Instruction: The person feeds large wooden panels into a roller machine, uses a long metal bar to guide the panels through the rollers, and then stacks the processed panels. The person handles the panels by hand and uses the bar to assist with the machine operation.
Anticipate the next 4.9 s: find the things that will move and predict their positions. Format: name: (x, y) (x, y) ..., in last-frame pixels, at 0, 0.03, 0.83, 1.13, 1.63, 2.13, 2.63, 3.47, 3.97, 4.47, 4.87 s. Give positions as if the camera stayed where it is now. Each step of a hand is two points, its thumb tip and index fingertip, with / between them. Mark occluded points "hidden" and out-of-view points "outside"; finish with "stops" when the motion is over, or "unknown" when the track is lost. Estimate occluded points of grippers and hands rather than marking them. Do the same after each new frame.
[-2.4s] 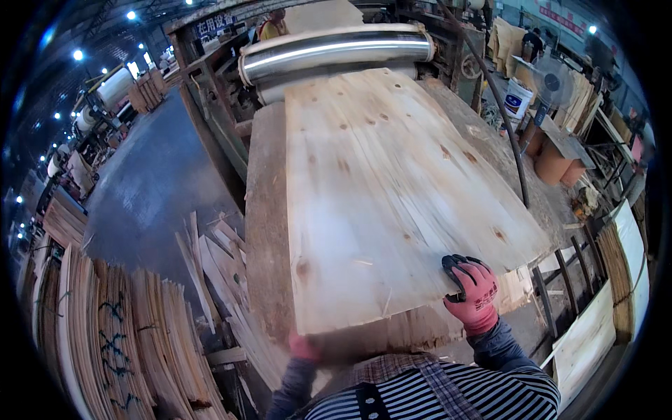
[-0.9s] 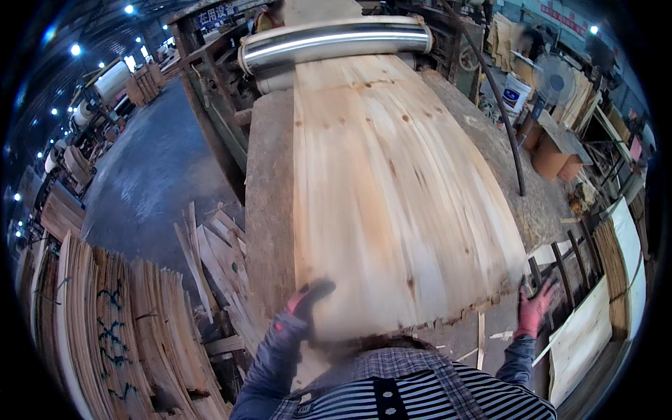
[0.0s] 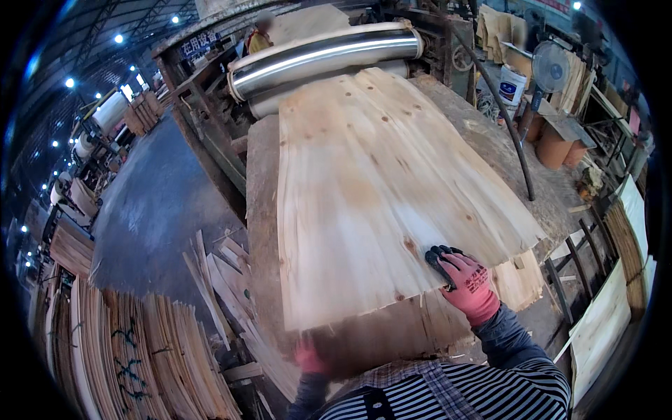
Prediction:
pale wood veneer sheet: (378, 184) (377, 183) (389, 209) (389, 210) (395, 209) (398, 207) (397, 202) (392, 198) (390, 199) stops
left hand: (335, 350)/(306, 330) (337, 352)/(308, 332) (320, 344)/(312, 328) (325, 339)/(313, 324) (318, 334)/(306, 323) (316, 341)/(300, 335) (311, 342)/(298, 335) (311, 344)/(298, 336) (310, 341)/(297, 333) stops
right hand: (442, 289)/(439, 259) (439, 287)/(436, 258) (500, 321)/(504, 303) (551, 345)/(541, 335) (506, 289)/(526, 262) (485, 281)/(498, 261) stops

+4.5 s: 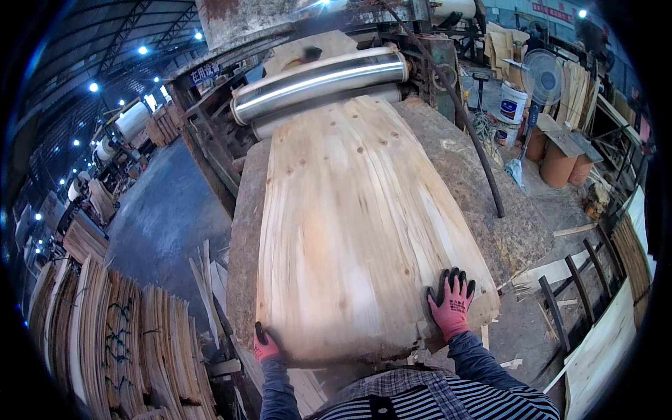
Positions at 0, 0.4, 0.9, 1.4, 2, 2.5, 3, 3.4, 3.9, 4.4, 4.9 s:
pale wood veneer sheet: (358, 218) (358, 217) (359, 217) (358, 219) (356, 227) (349, 228) (325, 216) stops
long dark metal bar: (466, 121) (466, 121) (466, 121) (466, 121) (466, 121) (466, 121) (466, 121) (464, 100) (470, 104) (494, 80) (485, 77)
left hand: (266, 333)/(257, 326) (267, 331)/(257, 328) (267, 332)/(256, 325) (267, 331)/(257, 325) (256, 324)/(244, 322) (334, 282)/(314, 267) (494, 213)/(471, 209) (487, 216)/(475, 213) (491, 215)/(480, 213) (542, 208)/(531, 214) (528, 208)/(518, 212)

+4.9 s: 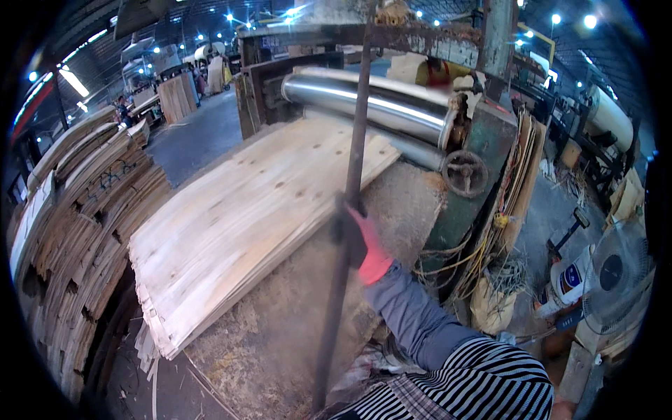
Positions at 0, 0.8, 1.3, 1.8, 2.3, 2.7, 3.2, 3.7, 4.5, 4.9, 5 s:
long dark metal bar: (352, 205) (350, 135) (363, 120) (380, 126) (387, 134) (385, 143) stops
left hand: (315, 393)/(299, 378) (319, 333)/(303, 322) (318, 330)/(302, 320) (330, 310)/(320, 297) (345, 285)/(356, 293) stops
right hand: (344, 200)/(339, 204) (336, 171)/(334, 167) (358, 117)/(351, 110) (380, 83)/(377, 88) (386, 83)/(383, 84) (380, 84)/(394, 83) (382, 86)/(398, 80) (381, 88)/(398, 80) (381, 86)/(397, 86) stops

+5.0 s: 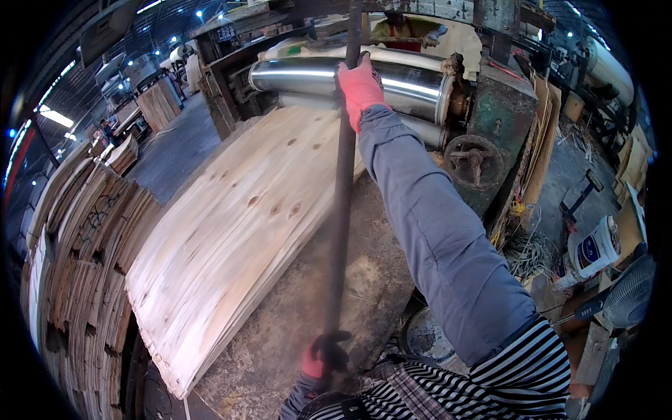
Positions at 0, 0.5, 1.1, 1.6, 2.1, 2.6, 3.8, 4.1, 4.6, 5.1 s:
long dark metal bar: (345, 163) (344, 165) (340, 161) (342, 163) (342, 156) (342, 141) (347, 130) (351, 135) (341, 152) (330, 155)
left hand: (326, 342)/(344, 337) (326, 340)/(343, 338) (327, 337)/(343, 336) (327, 336)/(343, 335) (322, 333)/(337, 333) (319, 324)/(334, 321) (327, 318)/(340, 317) (330, 331)/(331, 322) (317, 348)/(324, 341) (315, 361)/(317, 352)
right hand: (340, 65)/(367, 59) (339, 66)/(365, 60) (341, 68)/(365, 62) (341, 68)/(364, 59) (337, 64)/(365, 58) (341, 57)/(361, 54) (353, 56)/(356, 58) (351, 63)/(354, 66) (342, 84)/(342, 84) (330, 85)/(326, 85)

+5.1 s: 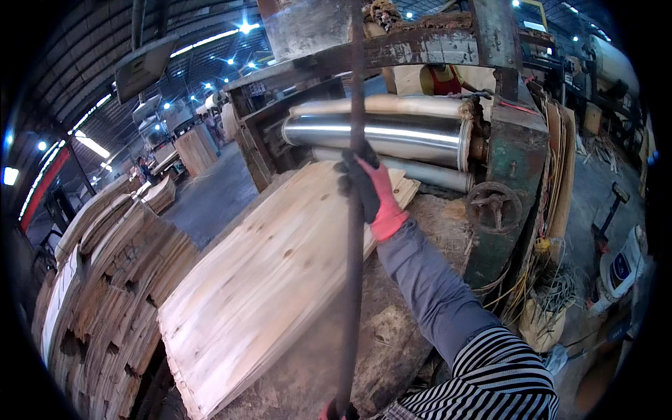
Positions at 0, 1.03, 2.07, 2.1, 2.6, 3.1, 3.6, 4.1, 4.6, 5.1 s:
pale wood veneer sheet: (275, 268) (275, 268) (275, 268) (275, 268) (275, 268) (275, 268) (275, 268) (296, 283) (306, 260) (323, 263)
long dark metal bar: (356, 215) (365, 193) (357, 230) (356, 233) (361, 313) (371, 363) (158, 272) stops
left hand: (341, 400)/(344, 393) (341, 365)/(326, 356) outside/(334, 410) outside/(334, 413) outside outside outside outside/(170, 414) (157, 360)/(155, 350) (178, 326)/(179, 310)
right hand: (352, 152)/(349, 151) (360, 119)/(363, 127) (330, 213)/(341, 211) (329, 218)/(340, 216) (331, 303)/(341, 297) (367, 340)/(401, 304) (266, 419)/(271, 406) (175, 365)/(167, 345) (167, 321)/(164, 307) (184, 317)/(182, 302)

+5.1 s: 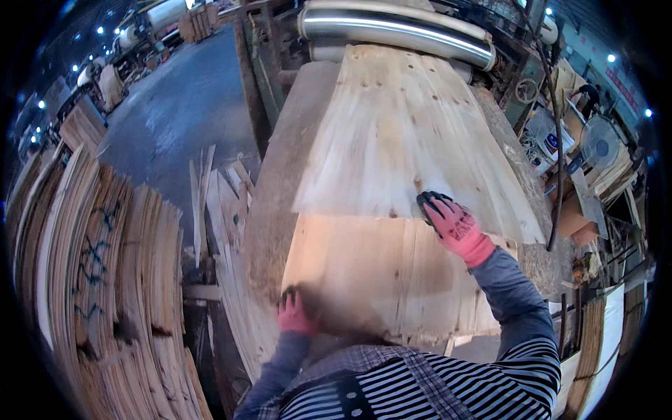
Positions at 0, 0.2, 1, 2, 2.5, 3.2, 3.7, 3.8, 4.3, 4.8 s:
pale wood veneer sheet: (410, 136) (404, 111) hidden hidden hidden hidden hidden hidden hidden hidden
pale wood veneer sheet: (383, 273) (383, 273) (396, 252) (371, 95) hidden hidden hidden hidden hidden hidden
pale wood veneer sheet: hidden hidden (295, 241) (372, 204) (319, 274) (371, 101) (344, 100) hidden hidden hidden
pale wood veneer sheet: hidden hidden hidden hidden (299, 246) (299, 246) (368, 215) (354, 224) (316, 197) (368, 101)
left hand: (319, 310)/(294, 286) (310, 311)/(288, 288) (301, 305)/(301, 283) (292, 286)/(293, 270) (307, 316)/(326, 296) (308, 296)/(296, 278) (332, 284)/(336, 277) (344, 282)/(353, 277) (308, 299)/(290, 276) (291, 287)/(294, 280)
right hand: (439, 224)/(427, 202) (425, 178)/(416, 158) (427, 385)/(453, 360) (377, 295)/(383, 255) (442, 377)/(463, 358) (406, 180)/(410, 154) (390, 350)/(407, 316) (403, 349)/(430, 318) (396, 322)/(415, 290) (386, 184)/(394, 161)

